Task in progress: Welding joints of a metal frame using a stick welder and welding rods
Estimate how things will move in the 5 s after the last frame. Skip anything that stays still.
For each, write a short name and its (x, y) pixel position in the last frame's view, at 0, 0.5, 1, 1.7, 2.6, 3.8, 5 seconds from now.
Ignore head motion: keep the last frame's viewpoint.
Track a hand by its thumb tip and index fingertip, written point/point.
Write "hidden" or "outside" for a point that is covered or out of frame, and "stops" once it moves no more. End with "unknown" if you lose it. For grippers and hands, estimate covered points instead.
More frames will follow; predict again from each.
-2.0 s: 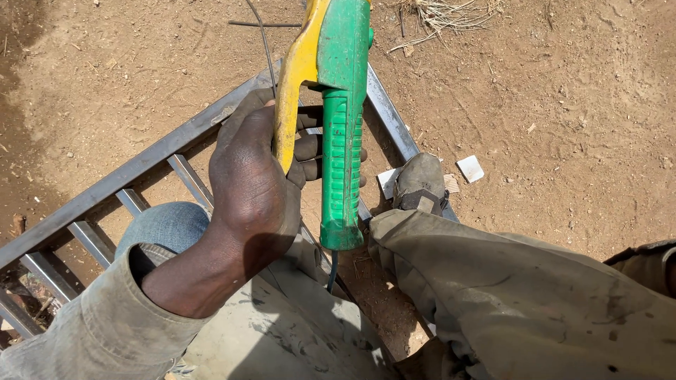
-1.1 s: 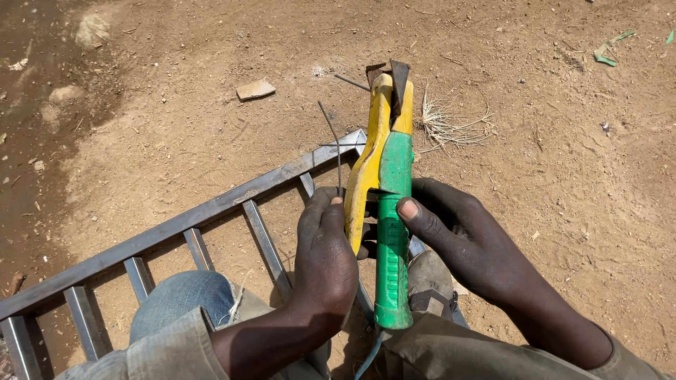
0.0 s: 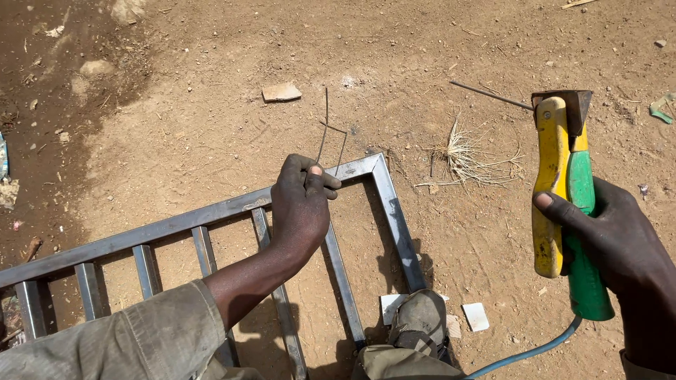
green and yellow electrode holder with electrode: (570, 195) (451, 245) (448, 250) (477, 236) (473, 228) (448, 231) (451, 252)
thin bent welding rod: (325, 125) (346, 129) (361, 128) (372, 91) (349, 104) (373, 116) (370, 127)
left hand: (315, 166)/(321, 172) (322, 167)/(328, 165) (343, 152)/(340, 146) (347, 119)/(351, 120) (328, 130)/(329, 132) (353, 140)/(348, 139) (355, 143)/(347, 135)
right hand: (541, 197)/(553, 216) (421, 250)/(451, 243) (420, 251)/(451, 252) (452, 246)/(496, 255) (447, 225)/(474, 199) (423, 220)/(447, 210) (427, 246)/(443, 227)

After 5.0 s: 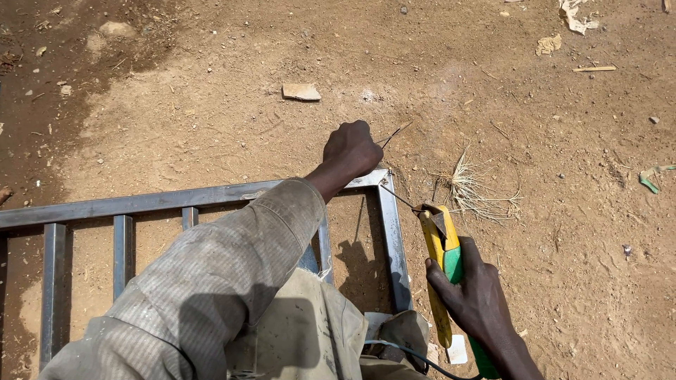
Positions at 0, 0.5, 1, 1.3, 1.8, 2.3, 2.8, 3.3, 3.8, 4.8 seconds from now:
green and yellow electrode holder with electrode: (452, 274) (447, 271) (444, 271) (447, 272) (447, 270) (445, 268) (446, 268) (449, 265) (448, 262) (448, 258)
thin bent welding rod: (390, 138) (391, 142) (391, 145) (392, 147) stops
left hand: (373, 151)/(365, 142) (375, 152)/(364, 143) (378, 156)/(366, 148) (376, 156)/(368, 148) (373, 159)/(366, 154) (373, 160)/(364, 153) (370, 161)/(365, 156) (372, 161)/(367, 156) stops
right hand: (429, 264)/(447, 249) (425, 261)/(442, 249) (422, 261)/(441, 251) (424, 263)/(443, 256) (426, 260)/(442, 250) (424, 257)/(442, 247) (424, 256)/(445, 251) (428, 252)/(445, 245) (427, 248)/(448, 242) (427, 245)/(448, 237)

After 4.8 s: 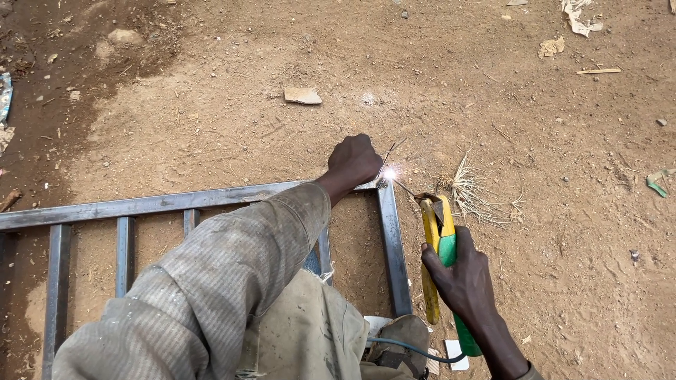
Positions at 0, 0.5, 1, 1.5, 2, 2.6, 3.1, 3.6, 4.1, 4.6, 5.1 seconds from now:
right hand: (424, 247)/(446, 239) (426, 247)/(448, 239) (427, 244)/(448, 239) (427, 241)/(448, 235) (424, 238)/(446, 237) (422, 249)/(443, 245) (421, 252)/(441, 245) (421, 255)/(438, 252) (422, 257)/(439, 252) (420, 254)/(441, 254) (425, 255)/(448, 257)

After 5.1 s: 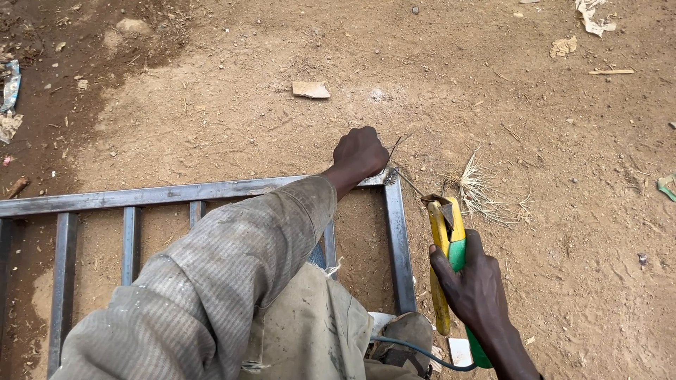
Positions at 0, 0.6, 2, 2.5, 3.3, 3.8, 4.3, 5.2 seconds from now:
green and yellow electrode holder with electrode: (455, 265) (465, 286) (462, 274) (457, 278) (458, 277) (464, 272) (464, 275) (459, 274)
thin bent welding rod: (394, 148) (381, 133) (385, 137) (386, 138) (393, 149) (385, 164) (379, 181) (384, 183)
left hand: (376, 155)/(371, 152) (361, 142)/(359, 141) (369, 146)/(363, 140) (367, 147)/(362, 141) (372, 154)/(369, 150) (366, 155)/(364, 160) (365, 183)/(362, 191) (368, 191)/(364, 198)
right hand: (433, 250)/(455, 253) (436, 268)/(464, 283) (431, 244)/(453, 262) (430, 248)/(450, 266) (433, 249)/(452, 265) (445, 246)/(460, 260) (447, 249)/(461, 264) (439, 246)/(456, 263)

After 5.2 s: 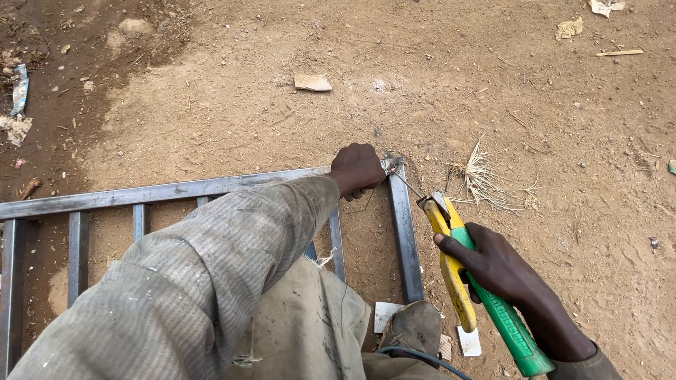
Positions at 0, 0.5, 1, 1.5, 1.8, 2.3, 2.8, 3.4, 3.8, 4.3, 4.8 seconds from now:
left hand: (372, 181)/(368, 189) (376, 181)/(375, 188) (376, 181)/(374, 188) (374, 182)/(372, 188) (371, 184)/(371, 191) (375, 183)/(370, 191) (378, 185)/(370, 191) (378, 185)/(372, 192) (381, 182)/(374, 191) (385, 180)/(376, 192) (388, 181)/(378, 191)

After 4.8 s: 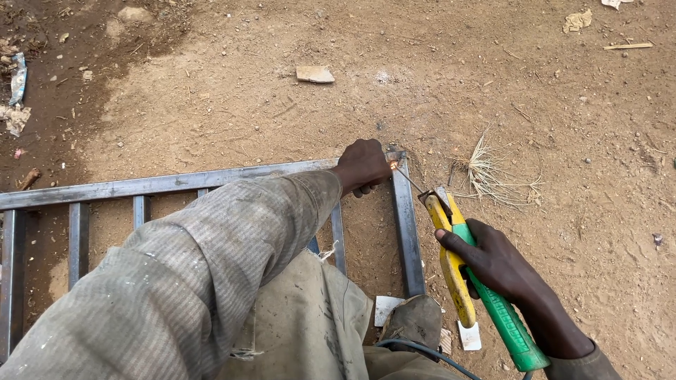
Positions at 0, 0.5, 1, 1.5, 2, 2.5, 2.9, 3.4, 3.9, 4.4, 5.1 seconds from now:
green and yellow electrode holder with electrode: (466, 254) (465, 256) (469, 254) (470, 254) (469, 247) (463, 247) (468, 248) (462, 249) (461, 250) (463, 245) (461, 242)
left hand: (390, 174)/(379, 184) (388, 173)/(378, 185) (384, 177)/(381, 188) (385, 171)/(377, 177) (376, 173)/(372, 180) (371, 170)/(370, 175) (370, 167)/(368, 165) stops
right hand: (448, 233)/(461, 248) (446, 233)/(459, 248) (449, 230)/(462, 245) (449, 231)/(463, 249) (447, 224)/(459, 240) (438, 225)/(452, 239) (438, 222)/(456, 237) (438, 224)/(452, 240) (433, 226)/(448, 244) (440, 221)/(454, 237) (432, 218)/(449, 236)

